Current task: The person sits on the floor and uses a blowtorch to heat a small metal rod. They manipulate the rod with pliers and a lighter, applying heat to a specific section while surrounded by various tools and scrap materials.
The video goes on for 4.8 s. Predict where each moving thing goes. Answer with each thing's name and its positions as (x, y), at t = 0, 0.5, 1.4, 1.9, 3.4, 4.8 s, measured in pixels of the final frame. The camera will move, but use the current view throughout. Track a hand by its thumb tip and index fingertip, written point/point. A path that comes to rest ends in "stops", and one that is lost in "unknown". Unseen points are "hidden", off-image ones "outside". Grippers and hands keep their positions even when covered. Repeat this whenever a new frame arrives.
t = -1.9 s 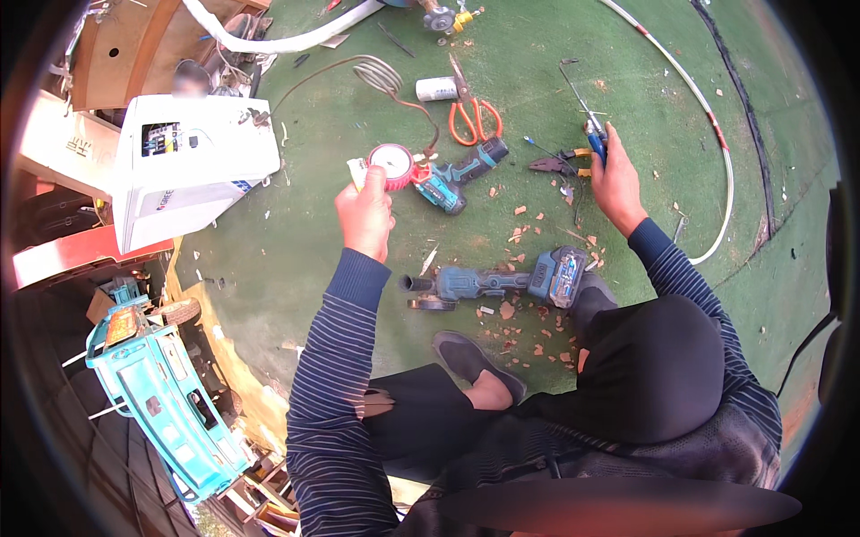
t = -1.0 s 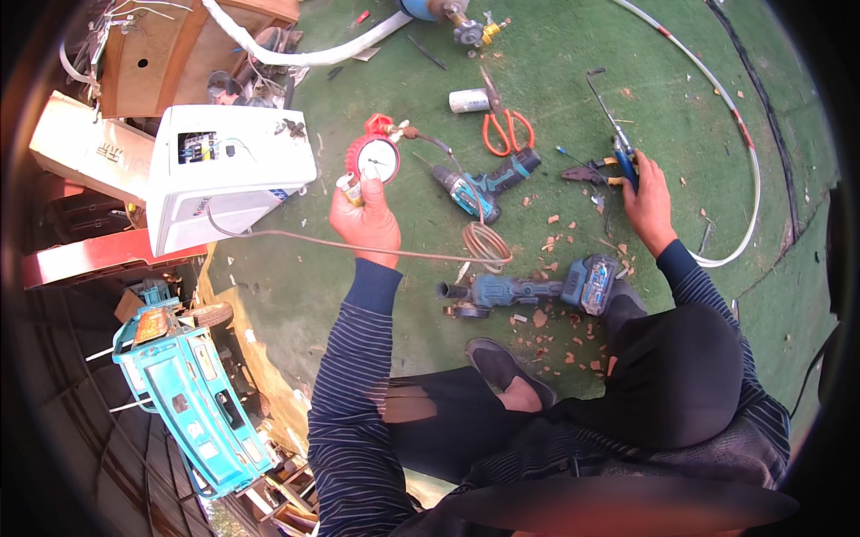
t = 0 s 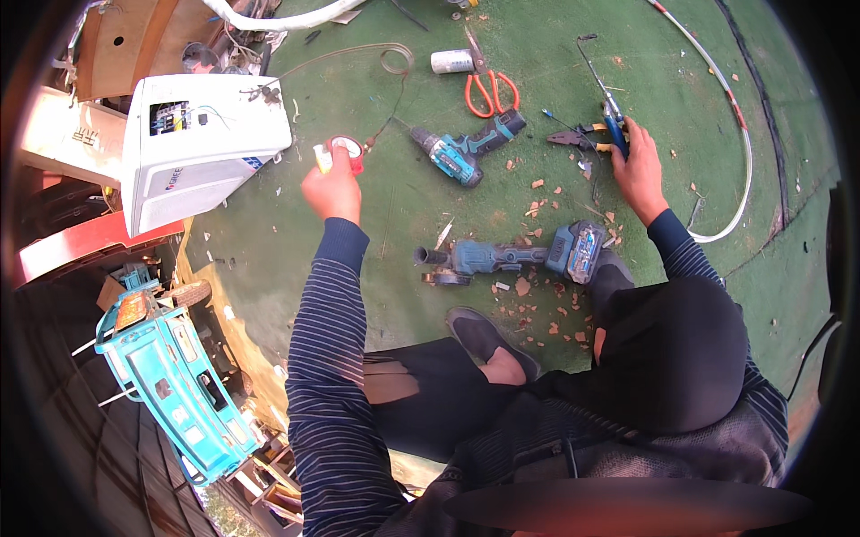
red pressure gauge with coiled copper tube: (345, 154) (341, 202) (338, 205) (351, 178) (362, 167) (362, 167)
blue-handled blowtorch: (614, 128) (614, 127) (626, 106) stops
yellow lighter: (322, 158) (315, 201) (313, 202) (325, 175) (400, 270) (328, 379)
short black wire with blue tip: (559, 121) (559, 121) (514, 171) hidden hidden hidden
left hand: (339, 144)/(342, 164) (327, 188)/(334, 204) (325, 192)/(329, 203) (338, 166)/(341, 181) (410, 274)/(386, 274) (352, 352)/(341, 371)
right hand: (619, 147)/(628, 119) (622, 150)/(628, 117) (553, 164)/(560, 163) (574, 200)/(576, 187) outside (440, 8)/(459, 13)

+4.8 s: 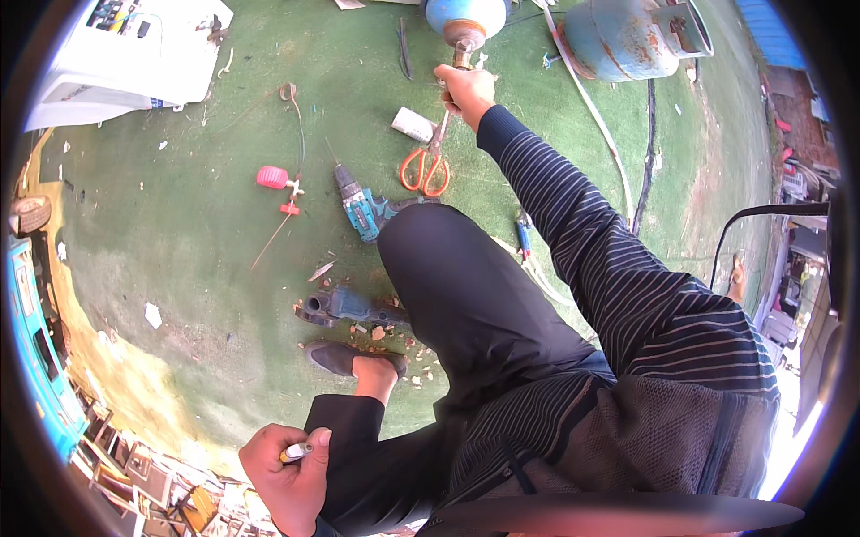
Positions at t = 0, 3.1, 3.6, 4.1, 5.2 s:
yellow lighter: (296, 452) (300, 144) (216, 192) (171, 405) (180, 482)
white cylindrical capacitor: (413, 125) (348, 109) (277, 153) (184, 365) (172, 475)
blue cordless angle grinder: (365, 310) (365, 310) (365, 310) (365, 310) (326, 280)
left hand: (316, 430)/(304, 444) (308, 111)/(342, 129) (232, 155)/(262, 182) (138, 367)/(171, 368) (142, 473)/(162, 441)

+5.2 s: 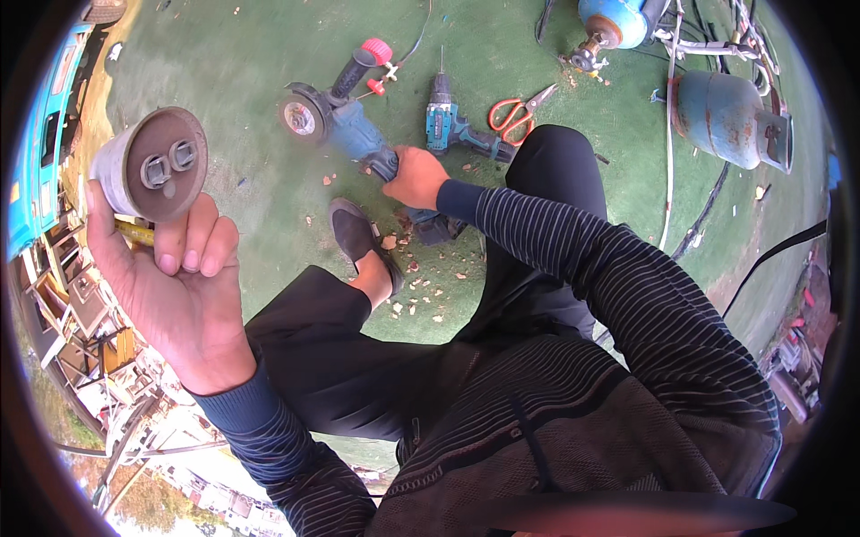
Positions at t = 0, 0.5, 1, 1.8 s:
yellow lighter: (132, 231) (152, 202) (142, 212) (313, 55)
white cylindrical capacitor: (148, 166) (179, 134) (161, 146) (372, 75)
blue cordless angle grinder: (383, 161) (458, 150) (444, 160) (415, 219)
left hand: (96, 193)/(150, 168) (110, 150)/(164, 148) (104, 164)/(149, 168) (315, 38)/(385, 65)
right hand: (393, 187)/(398, 166) (463, 180)/(466, 149) (464, 187)/(464, 159) (431, 234)/(429, 203)

